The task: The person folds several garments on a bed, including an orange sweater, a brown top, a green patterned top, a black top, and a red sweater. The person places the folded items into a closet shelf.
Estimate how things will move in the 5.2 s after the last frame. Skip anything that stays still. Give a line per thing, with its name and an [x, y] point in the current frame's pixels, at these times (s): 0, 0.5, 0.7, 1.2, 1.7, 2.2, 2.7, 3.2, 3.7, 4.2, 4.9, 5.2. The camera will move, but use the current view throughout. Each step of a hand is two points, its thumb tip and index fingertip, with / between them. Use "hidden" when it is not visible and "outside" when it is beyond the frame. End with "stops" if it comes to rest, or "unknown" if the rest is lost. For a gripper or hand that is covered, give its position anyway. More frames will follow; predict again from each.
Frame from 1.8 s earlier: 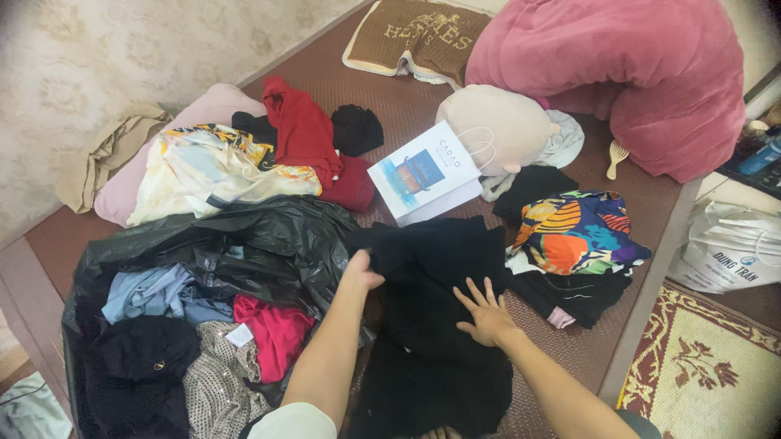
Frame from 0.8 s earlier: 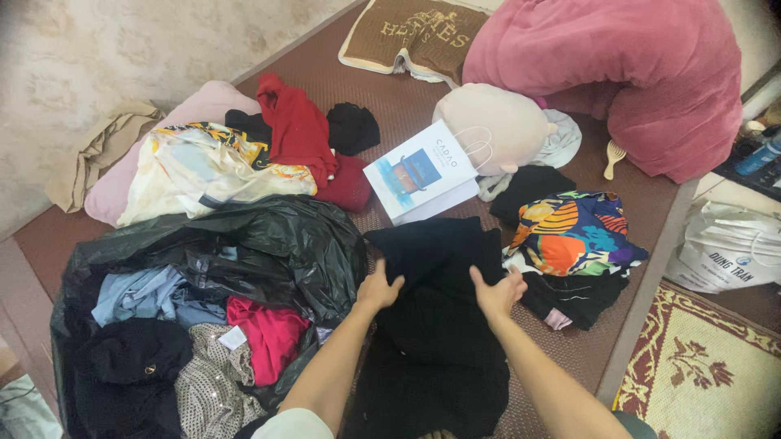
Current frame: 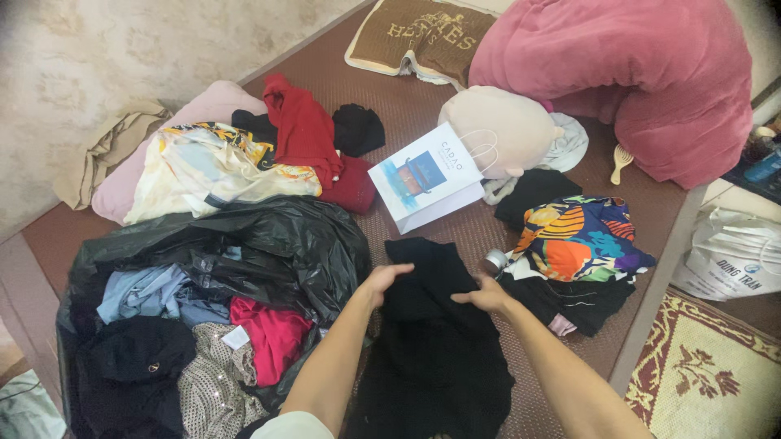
black knit top: [437, 339] [447, 307] [441, 330] [440, 334] [439, 316] [438, 305] [445, 313] [445, 298] [447, 295] [441, 284] [411, 252] [411, 247]
left hand: [412, 266]/[414, 272] [410, 235]/[411, 228] [384, 290]/[400, 285] [416, 309]/[405, 261] [396, 273]/[406, 253] [397, 297]/[399, 281] [411, 303]/[417, 267] [408, 315]/[414, 278] [427, 311]/[422, 263] [424, 302]/[422, 256] [342, 192]/[333, 179] [346, 189]/[333, 175]
right hand: [456, 298]/[467, 283] [483, 262]/[490, 237] [483, 298]/[466, 281] [477, 319]/[466, 255] [476, 293]/[474, 257] [480, 311]/[464, 286] [469, 315]/[469, 269] [462, 332]/[445, 289] [458, 320]/[466, 265] [458, 312]/[452, 261] [450, 293]/[444, 245] [450, 294]/[444, 244]

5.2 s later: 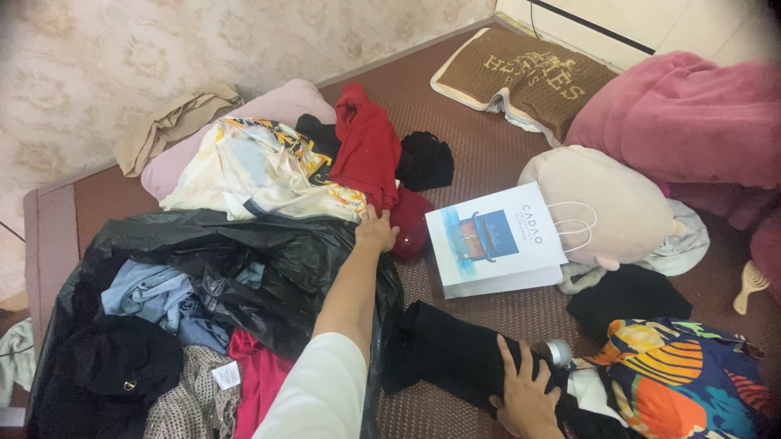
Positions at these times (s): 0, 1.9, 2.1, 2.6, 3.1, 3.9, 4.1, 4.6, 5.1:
red ribbed sweater: [366, 149] [390, 167] [421, 152] [509, 431] [489, 418] outside outside outside outside
right hand: [491, 405]/[499, 338] [479, 179]/[458, 182] [454, 216]/[423, 219] outside/[581, 406] [520, 403]/[531, 378] [544, 276]/[533, 267] [582, 287]/[568, 291] [484, 407]/[473, 354] [594, 358]/[560, 348]

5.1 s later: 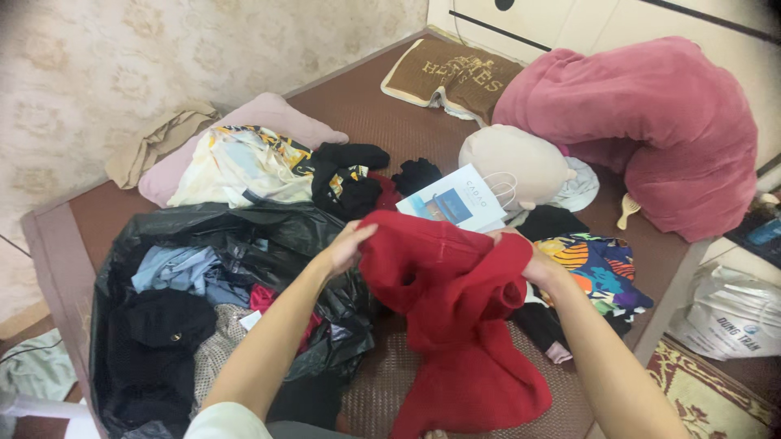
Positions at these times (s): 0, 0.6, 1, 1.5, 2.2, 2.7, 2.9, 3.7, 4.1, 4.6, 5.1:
red ribbed sweater: [458, 311] [455, 257] [457, 307] [451, 307] [453, 310] [452, 312] [453, 313] [450, 312] [450, 313] [454, 304] [451, 290]
left hand: [375, 222]/[386, 217] [425, 93]/[394, 78] [420, 313]/[395, 312] [426, 372]/[422, 364] [369, 269]/[357, 252] [365, 224]/[368, 226] [348, 205]/[357, 198] [341, 193]/[359, 199] [395, 206]/[400, 193] [440, 230]/[436, 238] [415, 235]/[372, 215]
right hand: [505, 239]/[488, 242] [581, 179]/[499, 208] [534, 299]/[546, 298] [473, 387]/[481, 366] [520, 311]/[520, 277] [526, 300]/[534, 285] [539, 316]/[540, 286] [547, 245]/[553, 241] [442, 295]/[463, 238] [527, 255]/[526, 246] [460, 205]/[478, 182]

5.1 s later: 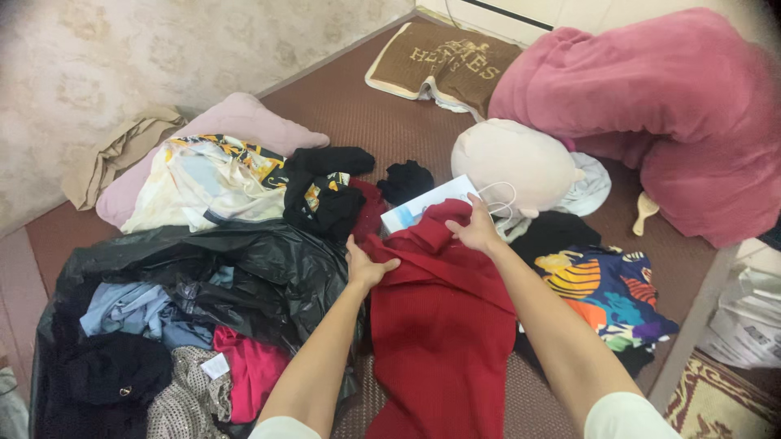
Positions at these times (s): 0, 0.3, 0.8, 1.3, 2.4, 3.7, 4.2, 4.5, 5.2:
red ribbed sweater: [442, 323] [441, 327] [438, 336] [440, 341] [431, 351] [429, 353] [427, 362] [429, 348] [427, 356]
left hand: [398, 260]/[349, 236] [390, 252]/[384, 251] [392, 263]/[386, 246] [386, 285]/[388, 277] [384, 298]/[406, 278] [399, 316]/[421, 281] [402, 315]/[410, 280] [400, 286]/[412, 263] [394, 316]/[410, 272]
right hand: [449, 223]/[470, 194] [449, 229]/[463, 209] [479, 315]/[469, 307] [457, 290]/[461, 238] [469, 310]/[457, 287] [464, 316]/[453, 285] [467, 326]/[462, 286] [473, 297]/[468, 270] [454, 323]/[452, 278]

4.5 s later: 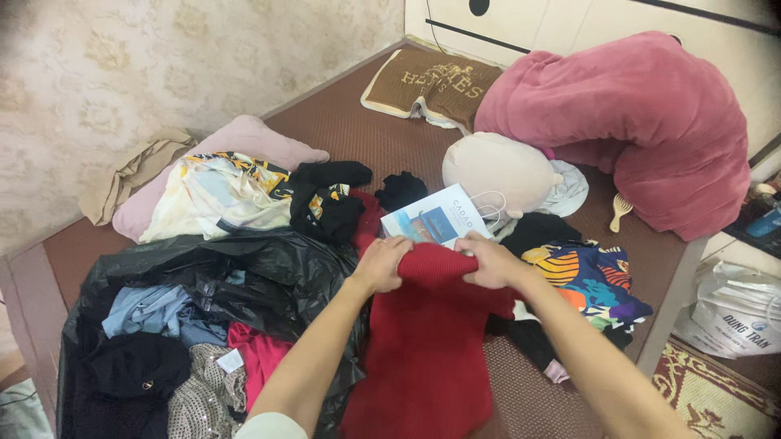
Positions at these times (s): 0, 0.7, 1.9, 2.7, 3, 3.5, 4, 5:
red ribbed sweater: [427, 329] [425, 339] [417, 359] [413, 380] [413, 386] [424, 375] [435, 378] [444, 368]
left hand: [399, 276]/[409, 255] [395, 305]/[408, 265] [398, 342]/[398, 302] [388, 385]/[400, 336] [390, 383]/[405, 344] [400, 375]/[416, 348] [411, 391]/[421, 347] [429, 312]/[426, 279]
right hand: [464, 282]/[459, 258] [448, 309]/[445, 269] [442, 347]/[444, 316] [435, 387]/[434, 355] [422, 390]/[430, 339] [434, 392]/[439, 339] [435, 418]/[437, 359] [449, 383]/[430, 337]

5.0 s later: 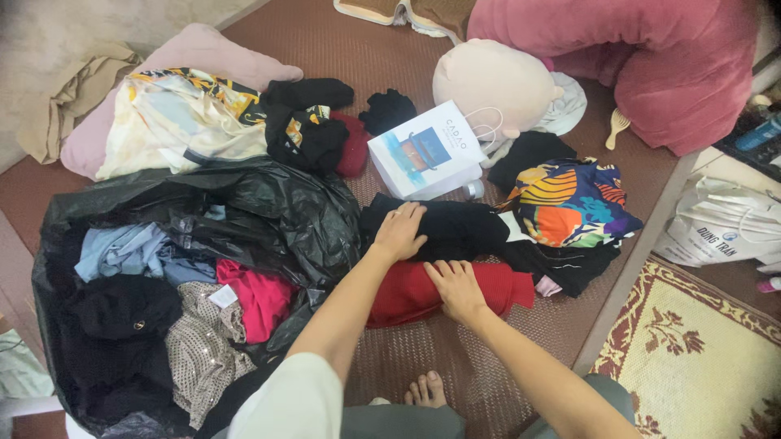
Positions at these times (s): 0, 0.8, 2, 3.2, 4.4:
black knit top: [437, 228] [430, 240] [464, 260] hidden hidden
red ribbed sweater: [442, 291] [440, 297] [472, 296] outside hidden
left hand: [425, 240]/[421, 207] [433, 255]/[404, 229] [451, 244]/[438, 229] unknown
right hand: [446, 305]/[427, 264] [460, 300]/[425, 271] [494, 257]/[492, 250] unknown

